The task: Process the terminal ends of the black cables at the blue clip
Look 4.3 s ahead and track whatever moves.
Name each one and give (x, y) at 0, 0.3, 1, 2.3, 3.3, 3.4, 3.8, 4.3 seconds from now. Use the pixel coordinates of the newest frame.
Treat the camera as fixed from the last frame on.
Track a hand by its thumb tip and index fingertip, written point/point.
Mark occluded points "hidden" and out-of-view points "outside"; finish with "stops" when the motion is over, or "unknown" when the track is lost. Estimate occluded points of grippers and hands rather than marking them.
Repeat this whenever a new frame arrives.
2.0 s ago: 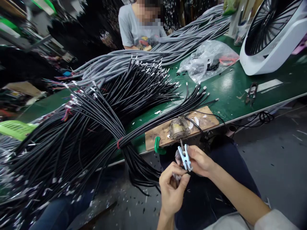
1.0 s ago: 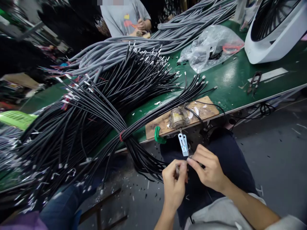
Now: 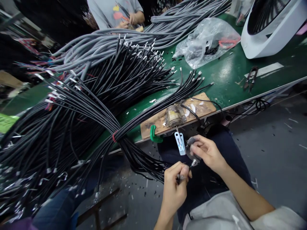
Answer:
left hand: (187, 166)/(189, 181) (184, 163)/(185, 174) (182, 161)/(182, 180) (184, 167)/(186, 171) (181, 164)/(185, 172) (181, 164)/(186, 177) (188, 165)/(191, 176) (186, 164)/(187, 175)
right hand: (189, 152)/(189, 146) (184, 160)/(190, 153) (184, 167)/(188, 175) (195, 134)/(189, 141) (186, 156)/(184, 167) (185, 156)/(185, 164) (189, 147)/(195, 159) (185, 157)/(188, 159)

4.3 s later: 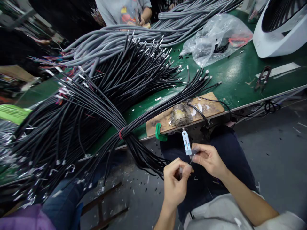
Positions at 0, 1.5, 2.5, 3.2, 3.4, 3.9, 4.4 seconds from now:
left hand: (191, 165)/(192, 176) (192, 163)/(193, 164) (191, 161)/(194, 169) (182, 160)/(187, 172) (183, 159)/(187, 173) (194, 164)/(191, 169) (190, 158)/(188, 164)
right hand: (191, 157)/(193, 160) (196, 155)/(194, 160) (196, 157)/(195, 159) (193, 160)/(193, 153) (189, 157)/(189, 166) (191, 148)/(197, 157) (188, 132)/(180, 143)

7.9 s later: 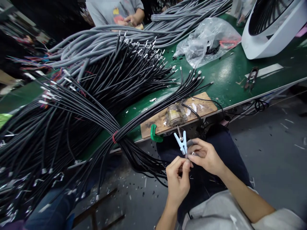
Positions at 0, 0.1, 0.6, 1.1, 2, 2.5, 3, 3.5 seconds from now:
left hand: (188, 160)/(192, 169) (192, 161)/(194, 170) (185, 160)/(190, 171) (181, 160)/(186, 171) (185, 160)/(182, 168) (187, 164)/(184, 172) (192, 174)/(193, 161) (122, 166)/(116, 163)
right hand: (188, 155)/(187, 147) (189, 152)/(189, 150) (188, 160)/(191, 151) (189, 157)/(186, 161) (183, 133)/(175, 146) (193, 132)/(184, 141) (200, 147)/(196, 150) (156, 123)/(141, 105)

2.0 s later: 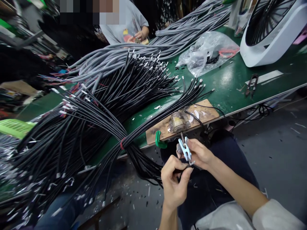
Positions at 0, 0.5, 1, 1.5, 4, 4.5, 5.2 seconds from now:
black cable bundle with red band: (124, 145) (124, 144) (124, 144) (123, 144) (110, 137) (95, 149) (89, 161)
left hand: (189, 167)/(186, 175) (190, 171)/(188, 179) (196, 182)/(197, 168) (128, 173)/(123, 170) (202, 195)/(198, 187) (189, 216)/(191, 205) (169, 224)/(169, 222)
right hand: (186, 140)/(178, 153) (196, 139)/(187, 148) (203, 154)/(199, 157) (160, 130)/(146, 114) (206, 168)/(202, 159) (203, 132)/(204, 129) (209, 155)/(209, 157)

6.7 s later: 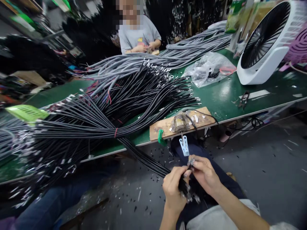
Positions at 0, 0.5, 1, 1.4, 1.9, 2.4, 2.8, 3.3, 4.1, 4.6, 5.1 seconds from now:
left hand: (185, 173)/(189, 171) (182, 167)/(184, 177) (186, 168)/(186, 172) (185, 167)/(187, 170) (181, 165)/(183, 174) (185, 167)/(183, 169) (185, 161)/(186, 165) (186, 170)/(190, 169) (182, 168)/(185, 177) (185, 167)/(183, 179) (189, 166)/(188, 169)
right hand: (191, 163)/(191, 166) (185, 162)/(188, 165) (190, 158)/(188, 163) (192, 162)/(196, 155) (187, 162)/(186, 164) (184, 135)/(180, 146) (188, 134)/(181, 148) (195, 159)/(196, 160) (190, 157)/(186, 161) (186, 159)/(185, 162) (192, 159)/(190, 163)

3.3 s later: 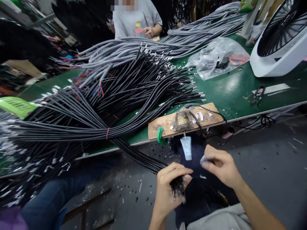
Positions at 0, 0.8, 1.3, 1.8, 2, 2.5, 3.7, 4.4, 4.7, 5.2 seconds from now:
left hand: (189, 176)/(194, 176) (184, 173)/(188, 183) (187, 173)/(185, 186) (192, 172)/(191, 175) (192, 173)/(189, 177) (189, 164)/(189, 166) (186, 170)/(189, 173) (194, 175)/(194, 181) (193, 174)/(192, 180) (189, 171)/(191, 181)
right hand: (200, 164)/(200, 165) (193, 162)/(189, 166) (189, 164)/(187, 167) (196, 166)/(193, 168) (193, 146)/(193, 153) (189, 137)/(184, 149) (193, 162)/(190, 166) (202, 150)/(202, 152) (201, 167)/(202, 175) (196, 161)/(197, 170)

